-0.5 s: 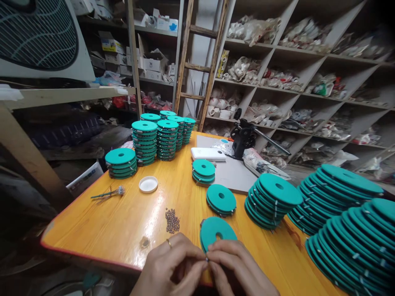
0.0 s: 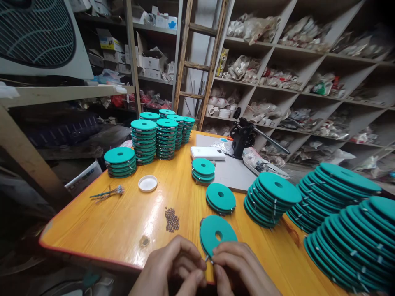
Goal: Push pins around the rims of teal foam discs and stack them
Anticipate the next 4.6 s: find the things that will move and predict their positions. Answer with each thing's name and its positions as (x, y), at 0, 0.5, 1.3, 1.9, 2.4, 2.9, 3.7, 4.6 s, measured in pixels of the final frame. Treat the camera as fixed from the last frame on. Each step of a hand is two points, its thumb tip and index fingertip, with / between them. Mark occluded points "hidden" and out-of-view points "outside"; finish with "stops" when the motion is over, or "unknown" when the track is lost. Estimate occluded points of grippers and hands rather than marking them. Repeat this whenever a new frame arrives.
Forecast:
teal foam disc: (218, 236) (219, 239) (216, 239) (224, 247) (218, 242) (213, 245) (214, 248) (217, 241)

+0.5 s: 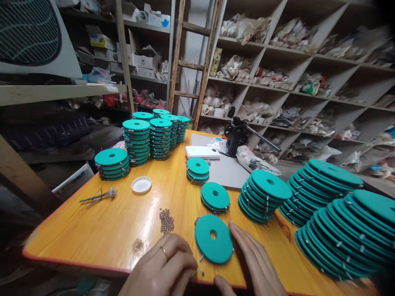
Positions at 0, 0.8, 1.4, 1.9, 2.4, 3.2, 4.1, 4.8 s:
teal foam disc: (214, 238) (210, 238) (218, 245) (212, 241) (207, 244) (207, 247) (211, 241) (217, 231)
left hand: (188, 263)/(200, 275) (195, 251)/(207, 259) (207, 241)/(212, 251) unknown
right hand: (223, 268)/(231, 231) (215, 260)/(212, 227) (235, 247)/(217, 234) (225, 238)/(213, 234) (227, 250)/(211, 243) (230, 262)/(207, 243) (229, 240)/(228, 235) (220, 245)/(223, 205)

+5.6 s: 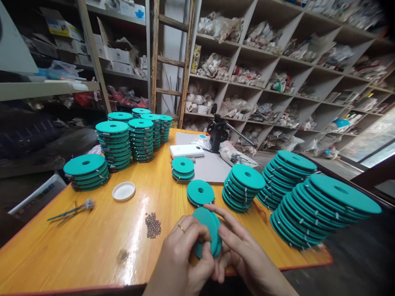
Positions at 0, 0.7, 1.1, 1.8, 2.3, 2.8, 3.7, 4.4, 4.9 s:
teal foam disc: (207, 231) (205, 232) (205, 232) (239, 204) (248, 169) stops
teal foam disc: (201, 191) (201, 191) (201, 191) (201, 191) (201, 191) (200, 191) (211, 227) (197, 241) (198, 239)
left hand: (201, 242)/(209, 251) (200, 241)/(206, 251) (199, 242)/(206, 250) (193, 235)/(194, 244) (185, 235)/(185, 237) unknown
right hand: (216, 223)/(204, 206) (214, 224)/(204, 205) (209, 224)/(203, 204) (243, 225)/(238, 192) (249, 185)/(244, 169) (211, 202)/(199, 191) (214, 250)/(204, 229) (183, 254)/(175, 256) unknown

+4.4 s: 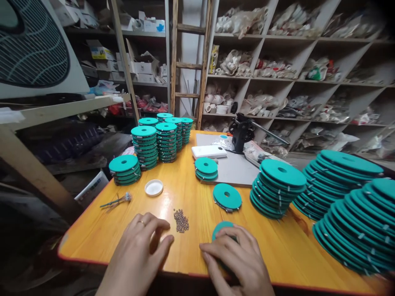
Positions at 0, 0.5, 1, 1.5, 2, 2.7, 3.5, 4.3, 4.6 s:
teal foam disc: (226, 242) (226, 240) (226, 238) (226, 236) (226, 236) (232, 235) (230, 242) stops
left hand: (172, 234)/(170, 235) (169, 228)/(173, 234) (197, 236)/(196, 240) (204, 242)/(198, 246) (203, 239)/(195, 243) (200, 239)/(188, 245) (215, 249)/(219, 257) (210, 249)/(215, 257) (211, 250)/(217, 259)

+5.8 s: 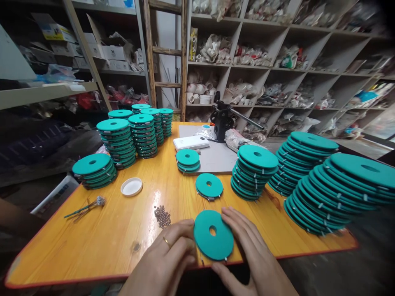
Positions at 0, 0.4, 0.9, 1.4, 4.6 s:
teal foam disc: (214, 234) (211, 230) (201, 241) (200, 241) (257, 150)
left hand: (191, 255)/(200, 261) (195, 243)/(212, 249) (192, 225)/(206, 228) (191, 226)/(205, 230) (184, 207)/(180, 204)
right hand: (220, 255)/(223, 217) (213, 248)/(213, 208) (219, 231)/(205, 225) (218, 228)/(206, 229) (222, 199)/(206, 194)

